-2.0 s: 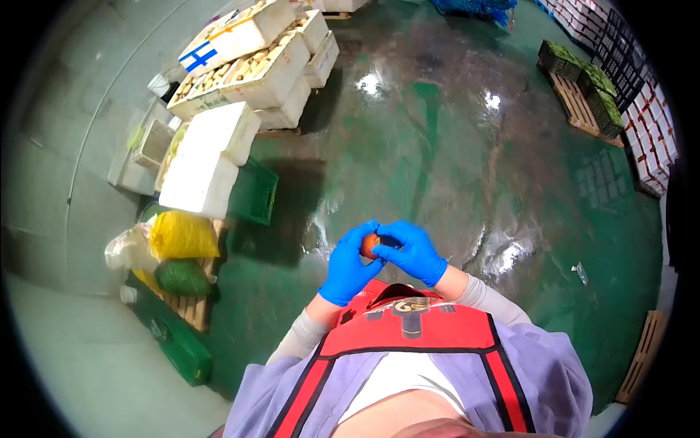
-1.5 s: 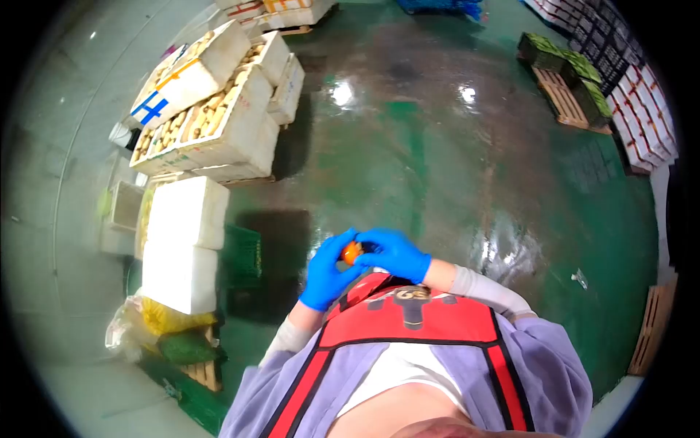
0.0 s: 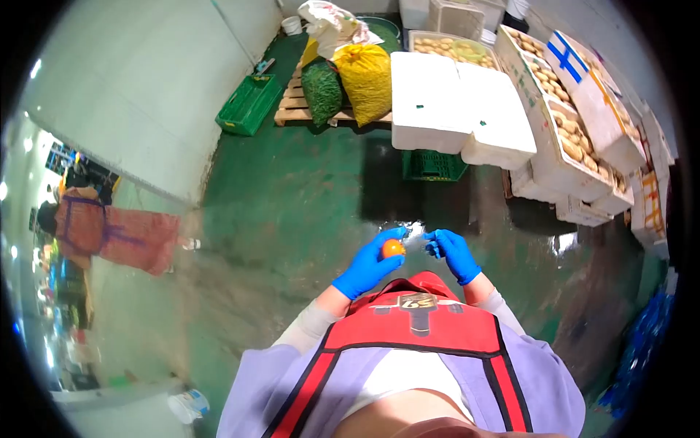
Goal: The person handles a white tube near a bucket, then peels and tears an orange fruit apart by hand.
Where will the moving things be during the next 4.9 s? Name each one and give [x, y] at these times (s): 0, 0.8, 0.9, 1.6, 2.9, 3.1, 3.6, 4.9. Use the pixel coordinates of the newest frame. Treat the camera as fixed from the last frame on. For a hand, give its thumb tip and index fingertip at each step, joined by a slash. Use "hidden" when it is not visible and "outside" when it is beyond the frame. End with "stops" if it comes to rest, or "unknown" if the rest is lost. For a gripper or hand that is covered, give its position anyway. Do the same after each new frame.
orange persimmon: [393, 250] [257, 171] [248, 179] [227, 80] [209, 57] [217, 55] [225, 56] [249, 15]
left hand: [400, 260]/[400, 232] [248, 163]/[262, 163] [240, 171]/[252, 172] [230, 80]/[231, 75] [211, 53]/[213, 55] [220, 55]/[221, 54] [226, 53]/[227, 55] [251, 13]/[252, 14]
right hand: [436, 238]/[428, 244] [374, 168]/[377, 170] [350, 148]/[354, 152] [343, 148]/[345, 150] [298, 110]/[302, 110] [290, 97]/[294, 98] [297, 58]/[300, 60] [305, 43]/[309, 45]

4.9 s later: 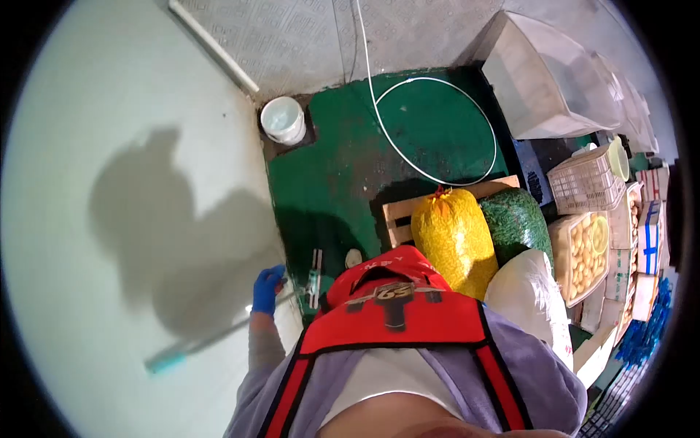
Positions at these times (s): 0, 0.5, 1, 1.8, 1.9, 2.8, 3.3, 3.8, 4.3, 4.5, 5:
orange persimmon: [281, 284] [267, 177] [320, 32] [392, 13] [398, 5] [360, 3] [324, 41] [339, 104] [324, 94] stops
thin white hose with blue valve: [437, 181] [437, 181] [437, 181] [408, 36] [407, 19] [385, 42] [379, 173] stops
left hand: [278, 272]/[280, 269] [269, 162]/[263, 150] [326, 23]/[316, 14] [404, 9]/[403, 13] outside/[409, 5] outside [326, 31]/[330, 39] [342, 98]/[341, 101] [329, 96]/[329, 96] [329, 96]/[330, 96] [323, 95]/[323, 96]
right hand: [460, 309]/[463, 308] [431, 249]/[433, 248] [431, 149]/[428, 152] [404, 57]/[420, 60] [403, 23]/[424, 20] [395, 63]/[400, 65] [380, 135]/[380, 144] [392, 136]/[392, 140] [384, 114]/[386, 114] [380, 111]/[384, 112] [375, 107]/[380, 107]

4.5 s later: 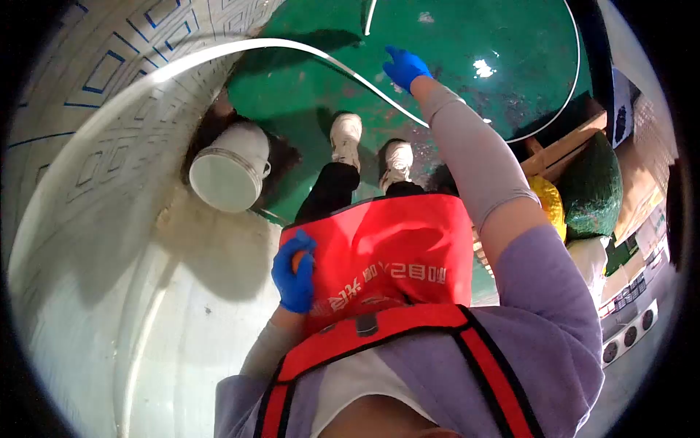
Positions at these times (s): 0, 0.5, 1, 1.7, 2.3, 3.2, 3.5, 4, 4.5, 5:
orange persimmon: [300, 261] [290, 266] [279, 265] [307, 265] [439, 408] hidden hidden hidden hidden [173, 360]
thin white hose with blue valve: [405, 113] [405, 113] [408, 116] [473, 142] [498, 195] [463, 293] [437, 301] [442, 295] [431, 289] [423, 329]
left hand: [308, 256]/[303, 242] [297, 265]/[290, 248] [284, 265]/[280, 250] [318, 257]/[311, 246] [474, 431]/[503, 372] outside outside/[258, 434] outside/[274, 426] [299, 420]/[275, 411] [161, 362]/[155, 356]
right hand: [386, 64]/[388, 49] [361, 42]/[367, 26] [350, 31]/[361, 19] [404, 123]/[402, 101] [461, 338]/[471, 338] outside outside outside [234, 412]/[216, 390] outside

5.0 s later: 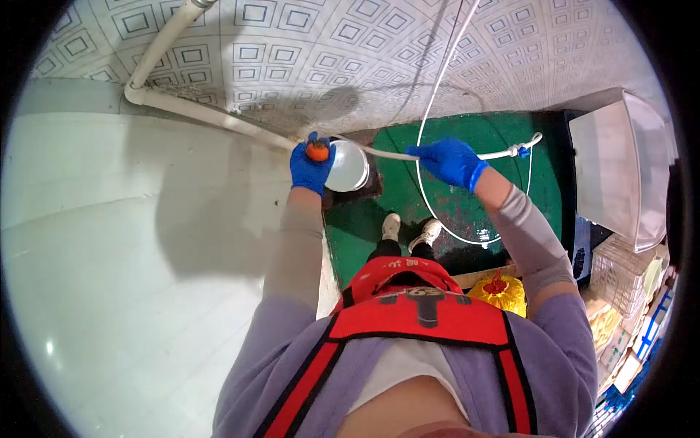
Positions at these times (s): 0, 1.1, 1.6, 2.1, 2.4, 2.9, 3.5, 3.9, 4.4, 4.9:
orange persimmon: [317, 151] [305, 126] [307, 125] [328, 140] [354, 142] [358, 152] [305, 133] [284, 132] [298, 133] [302, 124]
thin white hose with blue valve: [465, 241] [457, 226] [459, 223] [454, 221] [458, 230] [438, 234] [457, 236] [468, 234] stops
left hand: [302, 143]/[315, 135] [290, 115]/[306, 117] [308, 119]/[305, 116] [323, 125]/[328, 123] [350, 126]/[360, 125] [359, 136]/[363, 133] [303, 119]/[313, 116] [279, 119]/[289, 113] [289, 119]/[292, 120] [294, 115]/[297, 111]
right hand: [424, 161]/[413, 154] [402, 160]/[389, 149] [403, 157]/[389, 145] [400, 146]/[390, 134] [394, 149]/[391, 144] [309, 123]/[311, 125] [390, 133]/[389, 129] [437, 128]/[440, 122] [428, 142]/[430, 135] [427, 138]/[429, 133]

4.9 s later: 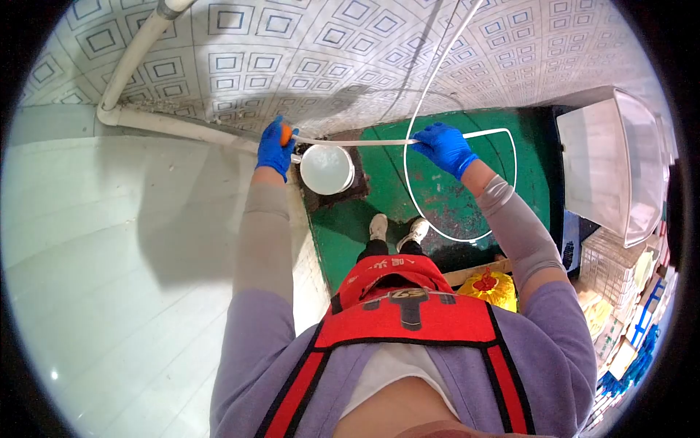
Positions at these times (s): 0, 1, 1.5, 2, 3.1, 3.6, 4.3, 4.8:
orange persimmon: [285, 134] [337, 137] [337, 146] [341, 157] [395, 152] [453, 159] [580, 206] [595, 249]
thin white hose with blue valve: [459, 240] [459, 235] [454, 232] [450, 233] [465, 244] [480, 246] [454, 236] [454, 236]
left hand: [277, 124]/[279, 119] [324, 120]/[341, 121] [326, 129]/[341, 129] [340, 143]/[344, 142] [392, 138]/[395, 134] [458, 144]/[456, 144] [574, 189]/[576, 196] [589, 272]/[606, 223]
right hand: [417, 147]/[419, 141] [405, 155]/[391, 140] [388, 177]/[378, 171] [386, 190]/[384, 180] [443, 184]/[442, 158] [507, 176]/[509, 165] [581, 231]/[598, 211] [584, 268]/[605, 252]

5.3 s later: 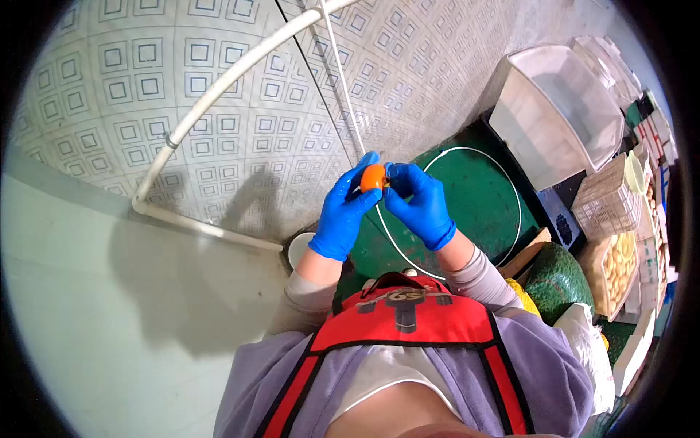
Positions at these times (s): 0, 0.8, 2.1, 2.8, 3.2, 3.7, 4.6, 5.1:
orange persimmon: [373, 178] [388, 174] [385, 166] [385, 167] [384, 166] [381, 165] [386, 162] [374, 157]
left hand: [379, 194]/[370, 163] [395, 190]/[383, 153] [389, 178]/[382, 153] [391, 181]/[380, 149] [387, 177]/[381, 153] [376, 167]/[380, 151] [366, 168]/[375, 156] [329, 153]/[363, 144]
right hand: [389, 192]/[390, 173] [398, 183]/[401, 170] [396, 174]/[399, 165] [393, 173]/[394, 162] [394, 173]/[393, 164] [399, 166]/[394, 160] [416, 158]/[402, 157] [423, 166]/[407, 162]

